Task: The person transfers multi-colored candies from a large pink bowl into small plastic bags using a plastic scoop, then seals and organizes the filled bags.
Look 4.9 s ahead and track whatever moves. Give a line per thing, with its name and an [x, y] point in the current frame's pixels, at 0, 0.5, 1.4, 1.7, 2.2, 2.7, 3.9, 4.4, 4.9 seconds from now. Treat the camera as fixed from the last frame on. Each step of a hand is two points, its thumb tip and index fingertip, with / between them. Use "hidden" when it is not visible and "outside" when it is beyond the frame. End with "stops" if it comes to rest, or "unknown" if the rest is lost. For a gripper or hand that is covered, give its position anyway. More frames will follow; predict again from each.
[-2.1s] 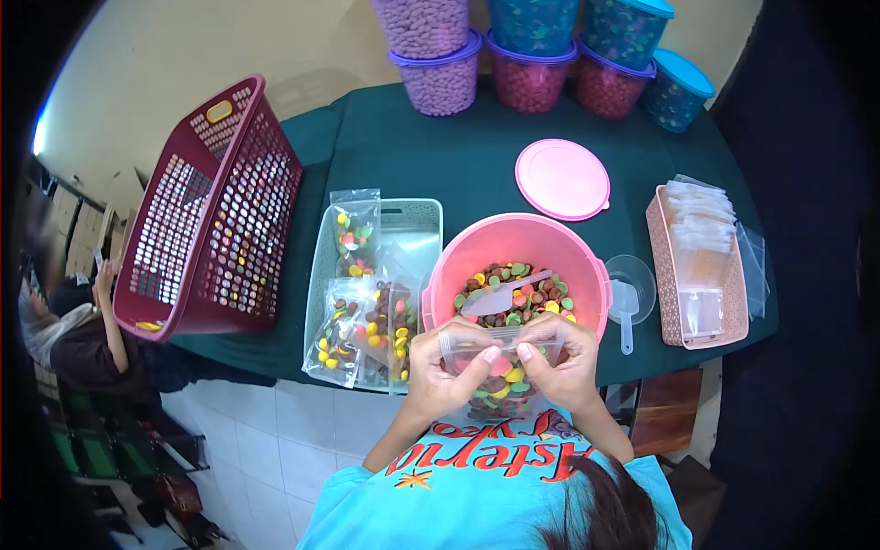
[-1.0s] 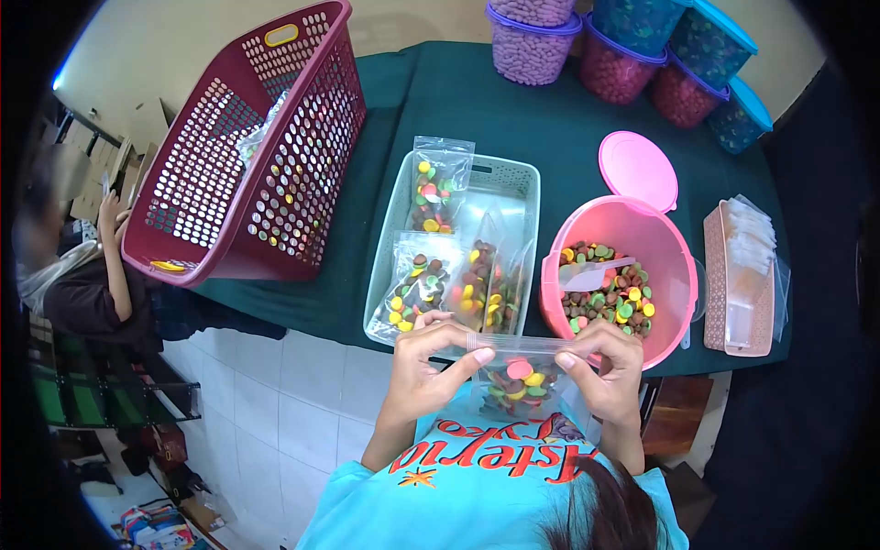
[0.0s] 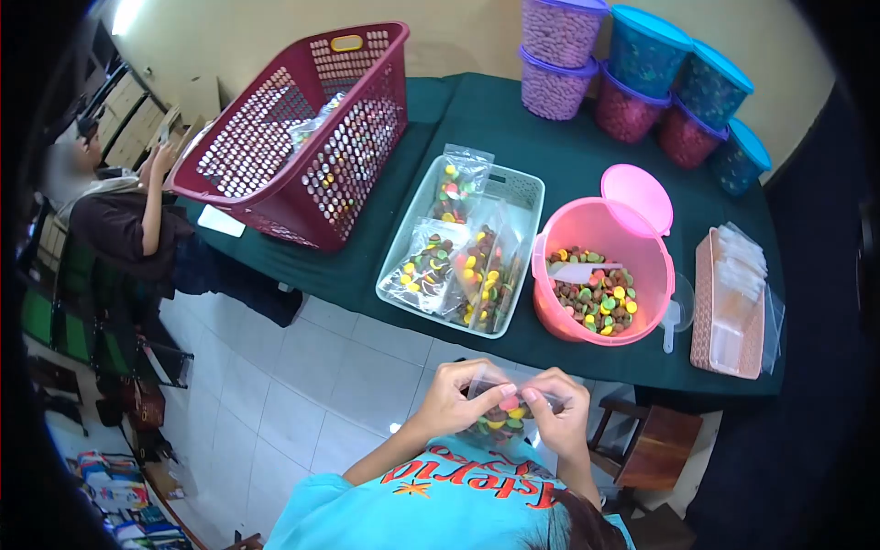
clear zip bag of candies: [503, 410] [476, 403] [435, 154] [462, 193] [468, 191] [456, 172] [462, 167] stops
left hand: [507, 392]/[510, 387] [456, 379]/[461, 376] [418, 166]/[415, 160] [445, 201]/[443, 186] [466, 164]/[466, 156] [445, 148]/[447, 137] [588, 403]/[596, 397] [689, 404]/[689, 400] [718, 376]/[725, 365]
right hand: [524, 395]/[523, 391] [512, 388]/[518, 387] [450, 266]/[469, 246] [460, 281]/[477, 272] [461, 281]/[479, 269] [434, 264]/[449, 245] [587, 427]/[598, 409] [682, 418]/[692, 404] [732, 358]/[731, 356]

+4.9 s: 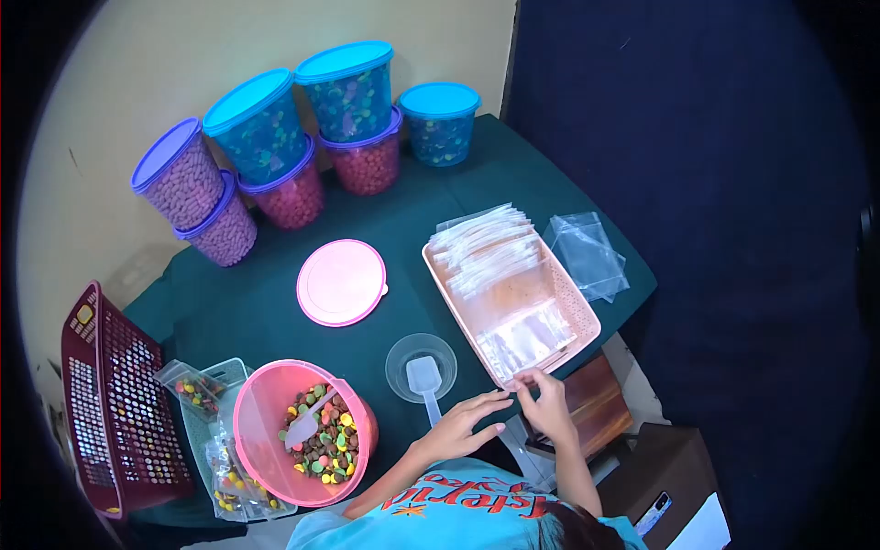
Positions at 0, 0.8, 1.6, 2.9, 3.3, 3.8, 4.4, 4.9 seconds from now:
clear zip bag for candies: hidden [524, 340] [461, 482] outside [287, 532] [249, 513] [233, 505] [243, 503]
left hand: [503, 429]/[511, 403] [534, 427]/[520, 399] [471, 506]/[468, 496] outside [330, 535]/[257, 500] [293, 529]/[232, 475] [292, 525]/[241, 480] [279, 517]/[240, 482]
right hand: [521, 384]/[521, 379] [524, 341]/[534, 322] [479, 477]/[442, 444] outside/[267, 543] [289, 523]/[279, 519] [262, 506]/[263, 500] [255, 521]/[259, 513] [245, 494]/[253, 497]

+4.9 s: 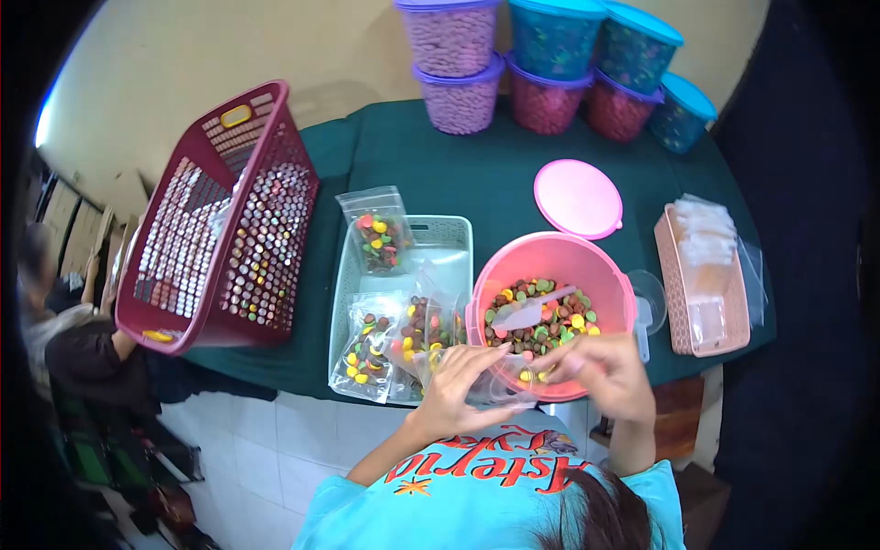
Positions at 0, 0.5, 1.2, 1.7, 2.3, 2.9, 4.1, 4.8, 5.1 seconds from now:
clear zip bag for candies: [474, 378] [488, 402] [493, 401] [496, 399] [500, 394] [502, 400] [512, 348] [471, 389] [486, 391]
translucent plastic scoop: [529, 312] [517, 315] [523, 283] [530, 310] [538, 287] [547, 335] [563, 311] [546, 291] [554, 301]
left hand: [514, 406]/[506, 348] [521, 429]/[481, 364] unknown
right hand: [563, 359]/[550, 367] [524, 320]/[533, 307] [548, 280]/[528, 265] [547, 301]/[527, 292] [545, 291]/[545, 285] [558, 327]/[545, 322] [591, 296]/[602, 286] [563, 294]/[550, 280] [559, 301]/[554, 297]

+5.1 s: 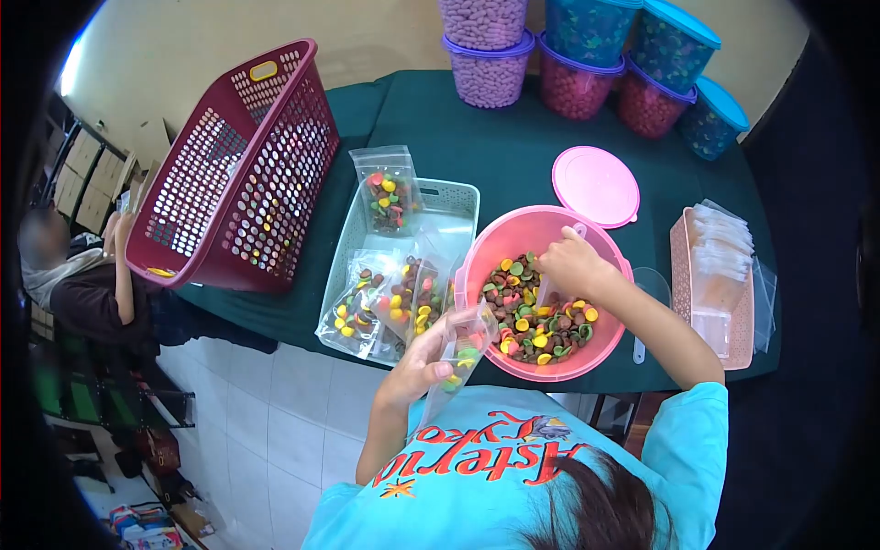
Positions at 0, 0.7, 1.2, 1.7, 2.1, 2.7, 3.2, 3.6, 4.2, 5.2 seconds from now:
clear zip bag for candies: [459, 357] [460, 345] [473, 317] [481, 310] [467, 308] [472, 313] [494, 329] [492, 336] [509, 359] [561, 393]
translucent plastic scoop: [553, 282] [548, 309] [544, 270] [545, 285] [573, 267] [556, 284] stops
left hand: [448, 369]/[478, 310] [479, 384]/[461, 297] [504, 348]/[479, 269] [511, 345]/[490, 261] [503, 344]/[467, 264] [512, 330]/[439, 257] [474, 316]/[476, 273] [469, 297]/[479, 287] [504, 324]/[506, 319] [543, 376]/[541, 368]
right hand: [557, 283]/[553, 277] [566, 294]/[557, 291] [584, 255]/[586, 247] [594, 266]/[587, 258] [604, 256]/[601, 250] [510, 314]/[516, 321] [539, 292]/[527, 283] [537, 302]/[525, 295] [527, 321]/[523, 319] [574, 364]/[574, 358]

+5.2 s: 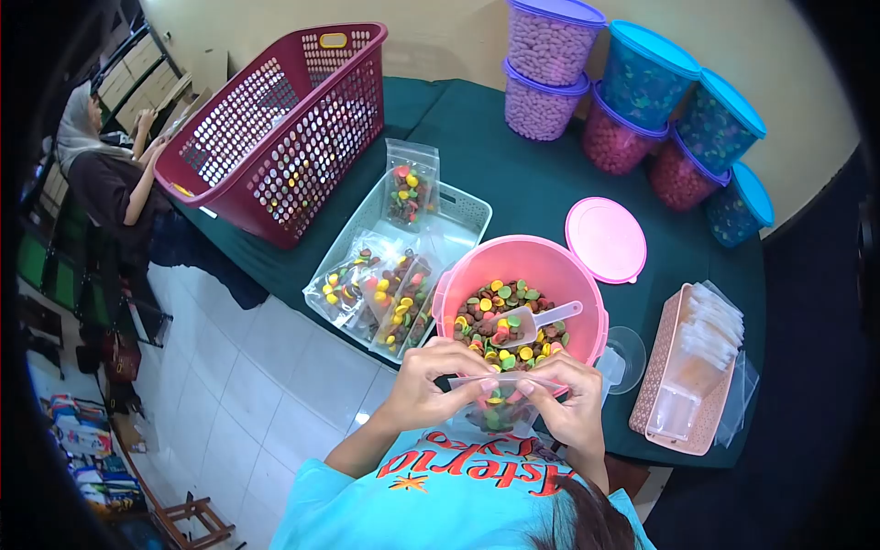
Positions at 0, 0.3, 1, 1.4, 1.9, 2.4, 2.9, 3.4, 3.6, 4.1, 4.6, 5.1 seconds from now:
clear zip bag of candies: [410, 183] [410, 183] [410, 183] [410, 183] [410, 183] [410, 183] [410, 183] [410, 183] [410, 183] [394, 176] [309, 107] [306, 29]
clear zip bag for candies: [496, 404] [482, 406] [339, 265] [356, 166] [350, 173] [350, 173] [350, 173] [350, 173] [350, 173] [342, 199] [157, 195] [215, 74]
large pink bowl of candies: [521, 313] [521, 313] [521, 313] [521, 313] [521, 313] [521, 313] [522, 328] [539, 295] stops
mint green plastic tray: [400, 268] [400, 268] [400, 268] [400, 268] [400, 268] [400, 268] [400, 268] [400, 268] [400, 268] [384, 268] [283, 271] [278, 111]
clear zip bag of candies: [348, 278] [348, 278] [348, 278] [348, 278] [348, 278] [348, 278] [348, 278] [348, 278] [348, 278] [334, 284] [213, 305] [204, 128]
clear zip bag of candies: [395, 289] [395, 289] [395, 289] [395, 289] [395, 289] [395, 289] [395, 289] [395, 289] [395, 289] [388, 299] [310, 318] [253, 82]
left hand: [489, 388]/[489, 380] [460, 392]/[459, 386] [292, 279]/[302, 254] [324, 282]/[336, 262] [316, 277]/[330, 255] [333, 233]/[339, 220] [384, 214]/[385, 210] [366, 216]/[364, 197] [338, 225]/[344, 212] [311, 283]/[330, 258] [180, 286]/[222, 249] [197, 182]/[214, 152]
right hand: [521, 387]/[523, 381] [520, 387]/[522, 380] [453, 294]/[455, 298] [410, 176]/[416, 180] [404, 195]/[426, 174] [407, 311]/[421, 285] [420, 363]/[439, 354] [457, 323]/[464, 314] [427, 353]/[434, 343] [413, 330]/[437, 312] [369, 419]/[414, 339] [316, 67]/[312, 63]

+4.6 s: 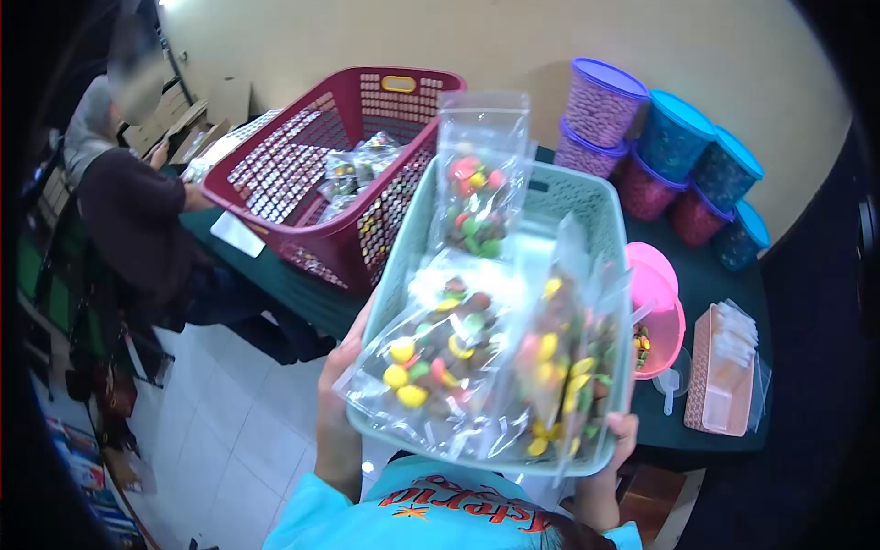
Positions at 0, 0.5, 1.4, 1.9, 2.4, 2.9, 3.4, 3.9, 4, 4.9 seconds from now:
clear zip bag of candies: [483, 154] [449, 71] hidden hidden hidden hidden hidden hidden hidden hidden
clear zip bag for candies: [477, 213] [414, 89] hidden hidden hidden hidden hidden hidden hidden hidden
mint green plastic tray: [492, 313] [483, 153] [347, 72] [471, 145] [473, 276] [480, 283] [486, 284] [502, 286] stops
clear zip bag of candies: [433, 355] [403, 146] hidden hidden hidden hidden hidden hidden hidden hidden
clear zip bag of candies: [550, 351] [515, 123] hidden hidden hidden hidden hidden hidden hidden hidden
left hand: [355, 335]/[390, 292] [384, 208]/[384, 177] [319, 153]/[345, 125] [362, 229]/[384, 200] [404, 329]/[407, 297] [403, 301]/[396, 278] [522, 359]/[518, 342] [657, 419]/[651, 424] [681, 430]/[677, 435] [722, 438]/[720, 426]
right hand: [614, 417]/[609, 356] [625, 150]/[584, 133] [277, 19]/[303, 24] [560, 217]/[580, 194] [516, 334]/[524, 322] [512, 392]/[515, 379] [574, 490]/[574, 483] [649, 462]/[648, 457] [674, 452]/[673, 447] [695, 417]/[714, 404]

